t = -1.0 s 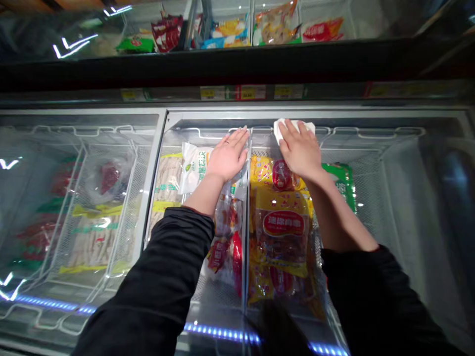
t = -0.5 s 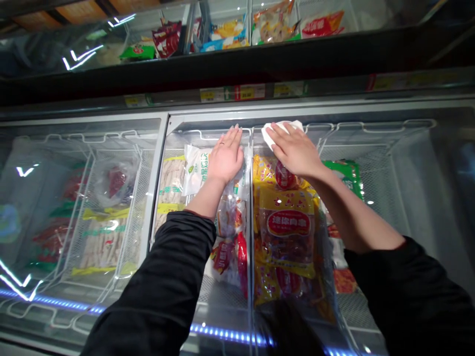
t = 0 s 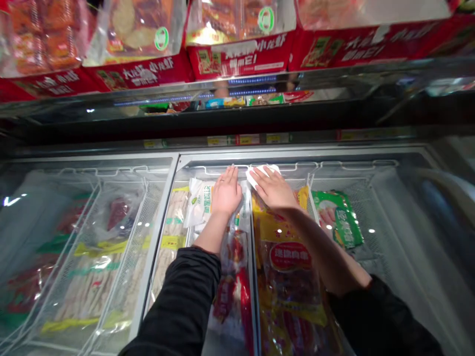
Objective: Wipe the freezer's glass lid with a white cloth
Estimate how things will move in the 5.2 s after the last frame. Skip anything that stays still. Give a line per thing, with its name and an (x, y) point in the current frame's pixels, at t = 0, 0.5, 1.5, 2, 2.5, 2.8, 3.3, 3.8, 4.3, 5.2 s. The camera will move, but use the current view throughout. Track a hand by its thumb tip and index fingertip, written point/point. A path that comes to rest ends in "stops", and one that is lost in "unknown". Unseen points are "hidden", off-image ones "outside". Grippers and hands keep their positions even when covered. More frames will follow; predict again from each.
white cloth: (263, 175) (248, 169) (251, 164) (258, 167) (268, 175) (251, 182) (247, 184) (256, 180) (261, 181) (244, 200)
left hand: (236, 184)/(238, 168) (234, 183)/(232, 167) (215, 197)/(220, 180) stops
right hand: (257, 185)/(249, 172) (242, 178)/(236, 166) (241, 170)/(239, 155) (248, 175)/(245, 159) (257, 183)/(256, 166) (242, 193)/(238, 176) (236, 195)/(231, 177) (245, 187)/(241, 167) (250, 190)/(246, 171) (239, 214)/(230, 196)

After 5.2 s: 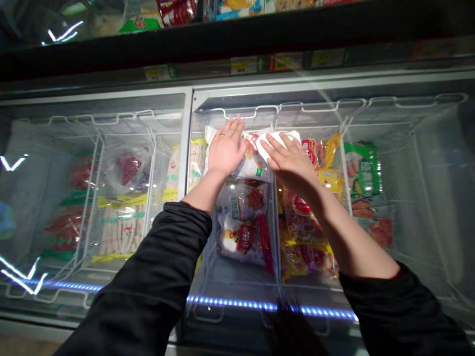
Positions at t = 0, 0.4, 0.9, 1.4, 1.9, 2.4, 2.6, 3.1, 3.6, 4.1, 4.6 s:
white cloth: (278, 143) (290, 134) (297, 141) (309, 153) (299, 175) (286, 181) (326, 178) (302, 195) (288, 200) (293, 187) (312, 190)
left hand: (242, 140)/(249, 119) (243, 140)/(249, 119) (244, 141)/(247, 120) (248, 177)/(245, 156) (247, 175)/(249, 153) (248, 175)/(249, 153) stops
right hand: (270, 159)/(259, 140) (274, 148)/(270, 122) (281, 154)/(276, 130) (294, 166)/(288, 144) (290, 192)/(277, 174) (279, 199)/(264, 181) (308, 190)/(303, 166) (293, 209)/(281, 188) (278, 214)/(267, 192) (279, 202)/(272, 177) (301, 206)/(290, 183)

